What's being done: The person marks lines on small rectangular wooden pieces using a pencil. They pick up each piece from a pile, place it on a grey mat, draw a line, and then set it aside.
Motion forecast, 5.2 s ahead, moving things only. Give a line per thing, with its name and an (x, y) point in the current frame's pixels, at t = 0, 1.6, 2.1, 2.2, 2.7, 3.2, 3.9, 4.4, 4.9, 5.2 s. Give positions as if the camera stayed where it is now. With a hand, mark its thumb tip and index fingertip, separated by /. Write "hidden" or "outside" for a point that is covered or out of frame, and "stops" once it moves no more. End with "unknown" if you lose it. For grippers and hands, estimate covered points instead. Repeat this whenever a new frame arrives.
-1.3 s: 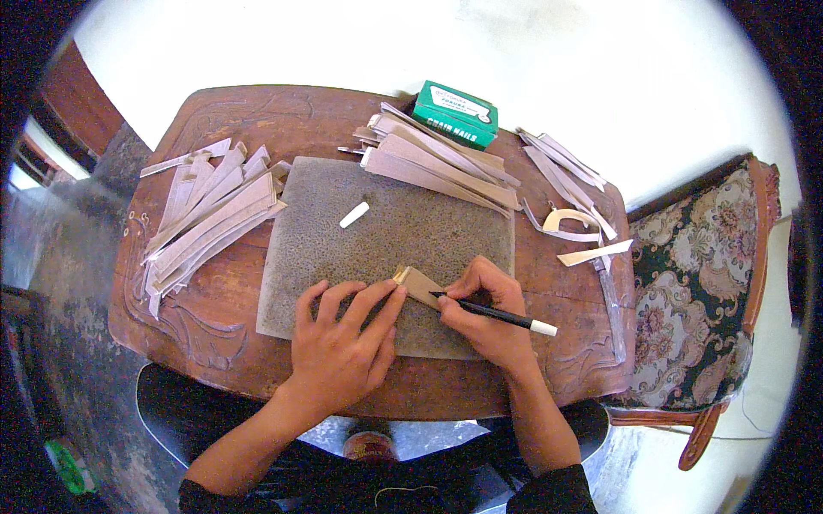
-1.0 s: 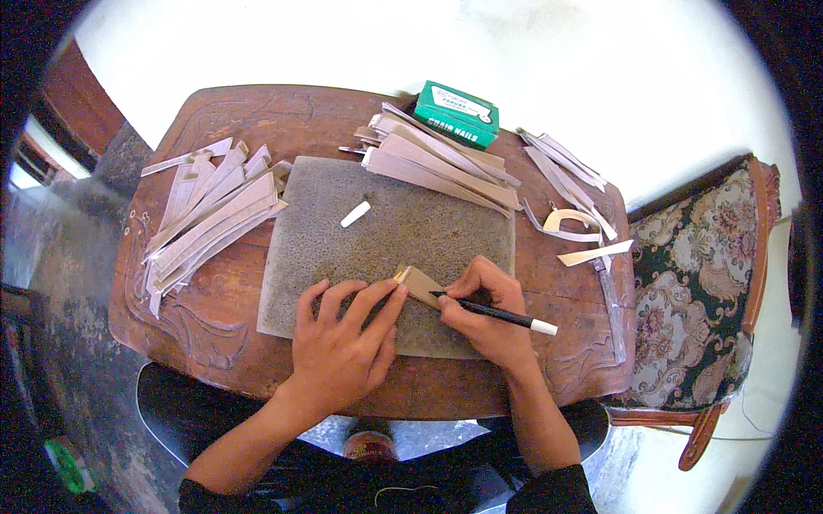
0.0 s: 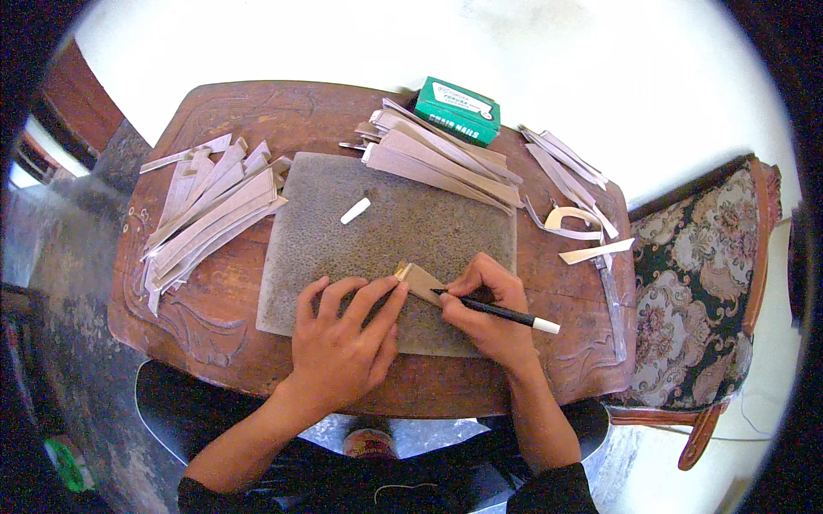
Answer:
black pen with white end: (496, 311) (502, 316) (515, 318) (512, 320) (508, 320) (507, 319) (515, 318) stops
right hand: (442, 301)/(463, 296) (449, 307)/(469, 301) (461, 307)/(481, 303) (460, 308)/(480, 304) (455, 308)/(474, 303) (455, 307)/(475, 304) stops

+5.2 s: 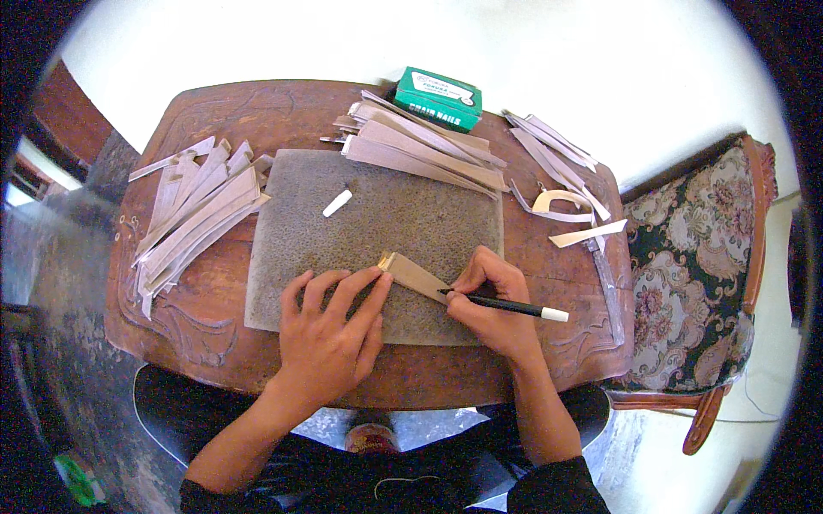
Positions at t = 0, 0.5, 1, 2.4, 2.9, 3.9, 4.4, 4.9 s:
black pen with white end: (504, 305) (504, 304) (506, 299) (505, 319) (504, 317) (520, 319) (513, 317) (512, 317)
right hand: (448, 297)/(469, 291) (447, 297)/(470, 291) (452, 289)/(470, 287) (451, 306)/(470, 299) (450, 305)/(471, 299) (463, 306)/(483, 301) stops

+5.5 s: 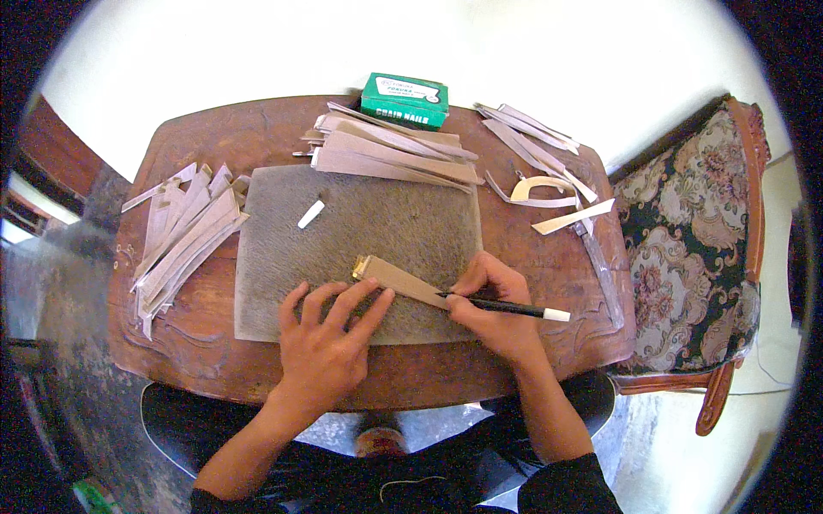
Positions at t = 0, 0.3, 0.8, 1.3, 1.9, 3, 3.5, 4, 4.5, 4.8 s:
tapered tan strip with yellowish end: (415, 288) (410, 282) (408, 280) (406, 279) hidden (406, 280) (406, 280) (409, 281) (400, 278) (400, 277)
left hand: (358, 334)/(385, 295) (359, 327)/(377, 285) (372, 328)/(383, 287) (373, 328)/(384, 287) unknown

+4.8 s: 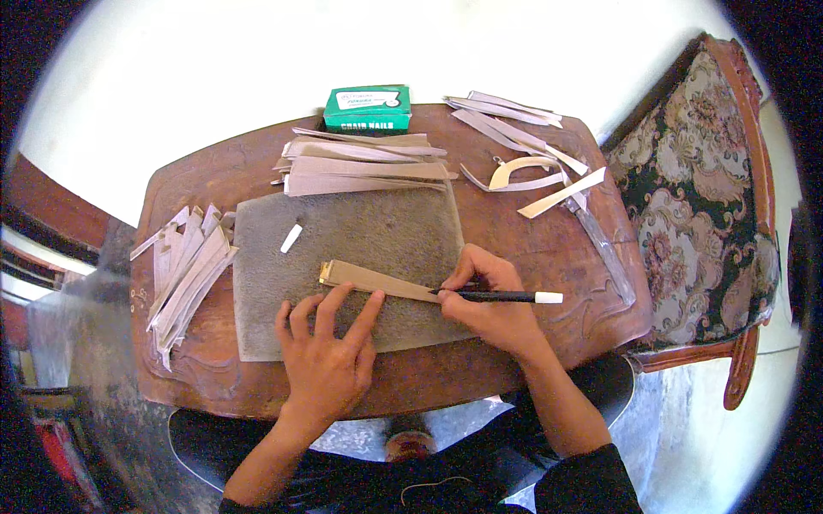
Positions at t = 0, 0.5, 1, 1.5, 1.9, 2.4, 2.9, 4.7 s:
black pen with white end: (496, 296) (495, 300) (494, 300) (498, 298) (515, 303) (509, 297) (506, 296) (486, 301)
tapered tan strip with yellowish end: (387, 284) (385, 284) (386, 283) (386, 282) (390, 283) (389, 284) (387, 283) (363, 279)
right hand: (440, 298)/(460, 290) (441, 301)/(460, 293) (441, 300)/(460, 292) (441, 299)/(461, 291) (455, 304)/(473, 293) (453, 300)/(472, 291) (451, 299)/(472, 290) (425, 303)/(442, 298)

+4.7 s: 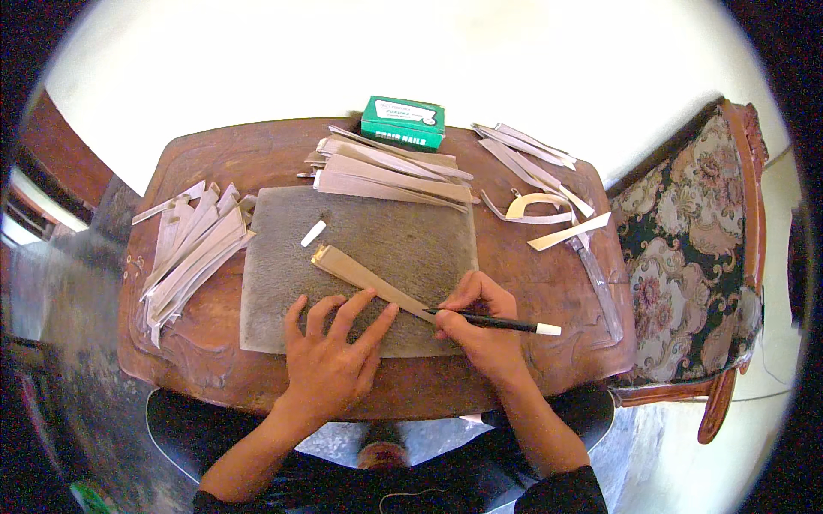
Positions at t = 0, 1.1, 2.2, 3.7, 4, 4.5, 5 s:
black pen with white end: (492, 321) (487, 328) (495, 329) (446, 259) (423, 267) stops
tapered tan strip with yellowish end: (377, 285) (375, 281) (376, 284) (382, 289) (386, 289) (380, 288) (396, 318)
left hand: (371, 348)/(392, 309) (376, 348)/(396, 308) (375, 349)/(394, 308) (374, 348)/(393, 308) (377, 347)/(394, 309) (368, 338)/(378, 299) (346, 322)/(354, 280)
right hand: (436, 316)/(452, 314) (438, 322)/(455, 315) (445, 326)/(463, 317) (447, 291)/(462, 276) (445, 292)/(451, 271) (438, 327)/(438, 311) (456, 337)/(451, 319)

